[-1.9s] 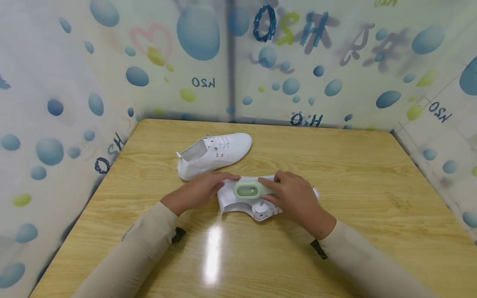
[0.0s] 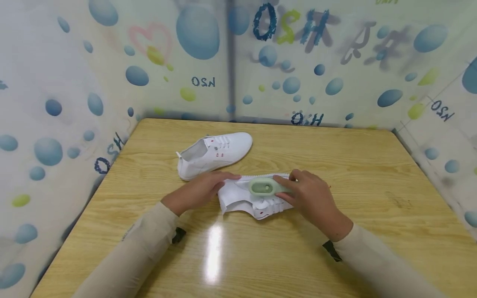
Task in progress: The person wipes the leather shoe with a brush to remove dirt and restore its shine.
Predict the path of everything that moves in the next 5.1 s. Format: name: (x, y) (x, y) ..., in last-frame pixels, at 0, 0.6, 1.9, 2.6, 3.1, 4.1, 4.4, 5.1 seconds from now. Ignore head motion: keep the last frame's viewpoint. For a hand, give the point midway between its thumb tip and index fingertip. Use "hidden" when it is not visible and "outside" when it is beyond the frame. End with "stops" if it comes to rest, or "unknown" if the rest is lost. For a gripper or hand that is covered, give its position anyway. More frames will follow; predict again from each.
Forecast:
pale green shoe brush: (271, 188) (256, 189) (278, 186) (266, 189) (304, 190) (251, 192) (265, 190) (309, 191)
right hand: (271, 188) (257, 189) (278, 188) (268, 190) (303, 192) (250, 191) (266, 191) (308, 194)

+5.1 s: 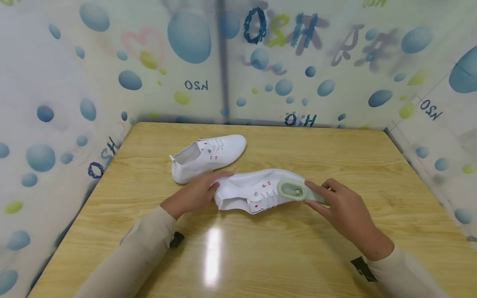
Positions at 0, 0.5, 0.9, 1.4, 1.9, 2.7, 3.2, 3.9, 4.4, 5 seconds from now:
white leather shoe: (262, 190) (276, 174) (289, 167) (314, 158) stops
white leather shoe: (209, 158) (209, 158) (209, 158) (209, 158) (209, 158) (216, 169) (249, 203) (252, 195) stops
pale green shoe brush: (300, 191) (296, 209) (297, 211) (303, 212) (298, 208) (291, 211) (279, 220) (238, 204) (238, 203) (225, 205)
left hand: (223, 180) (237, 168) (251, 168) (277, 166) (230, 155) (187, 184) (206, 210) (212, 209) stops
right hand: (300, 194) (297, 210) (296, 212) (302, 213) (298, 209) (291, 212) (282, 221) (239, 206) (239, 206) (227, 207)

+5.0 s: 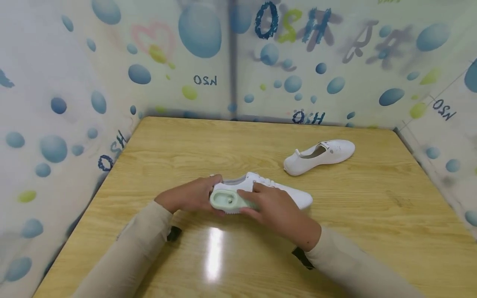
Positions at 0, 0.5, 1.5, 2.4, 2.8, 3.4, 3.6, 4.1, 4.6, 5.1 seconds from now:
pale green shoe brush: (234, 200) (255, 203) (249, 201) (249, 200) (265, 202) (258, 200) (269, 201) (257, 201) (273, 203) (263, 198)
right hand: (235, 203) (255, 206) (251, 204) (250, 203) (266, 204) (260, 203) (270, 204) (259, 203) (274, 206) (264, 202)

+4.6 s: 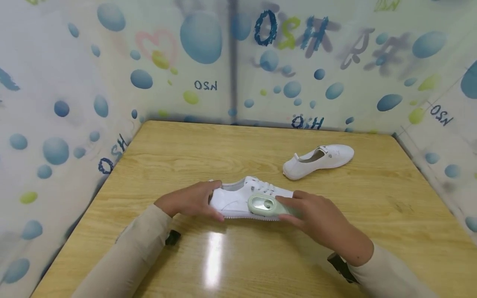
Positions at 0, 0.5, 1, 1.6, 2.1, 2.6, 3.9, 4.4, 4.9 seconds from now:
pale green shoe brush: (272, 206) (261, 201) (266, 205) (283, 202) (271, 207) (299, 203) (304, 193) (307, 197) (302, 189)
left hand: (218, 209) (219, 209) (219, 209) (219, 209) (220, 211) (220, 211) (221, 211) (228, 201) (221, 205)
right hand: (273, 209) (262, 205) (267, 208) (283, 204) (272, 210) (300, 206) (305, 197) (309, 201) (304, 195)

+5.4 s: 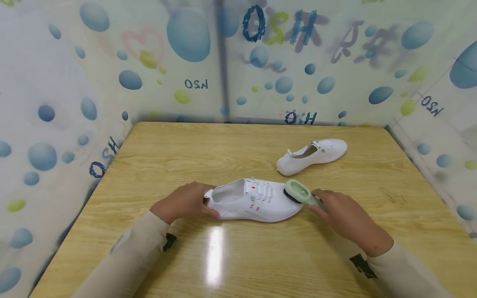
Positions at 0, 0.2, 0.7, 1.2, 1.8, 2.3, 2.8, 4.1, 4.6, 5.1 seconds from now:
pale green shoe brush: (304, 195) (294, 191) (300, 193) (304, 199) (300, 184) (302, 179) (278, 186) (260, 185) (267, 184) (255, 186)
left hand: (216, 209) (216, 209) (217, 209) (217, 208) (219, 208) (223, 193) (216, 189) (218, 185) stops
right hand: (305, 201) (297, 198) (301, 201) (304, 206) (302, 191) (306, 181) (281, 189) (261, 187) (268, 186) (258, 187)

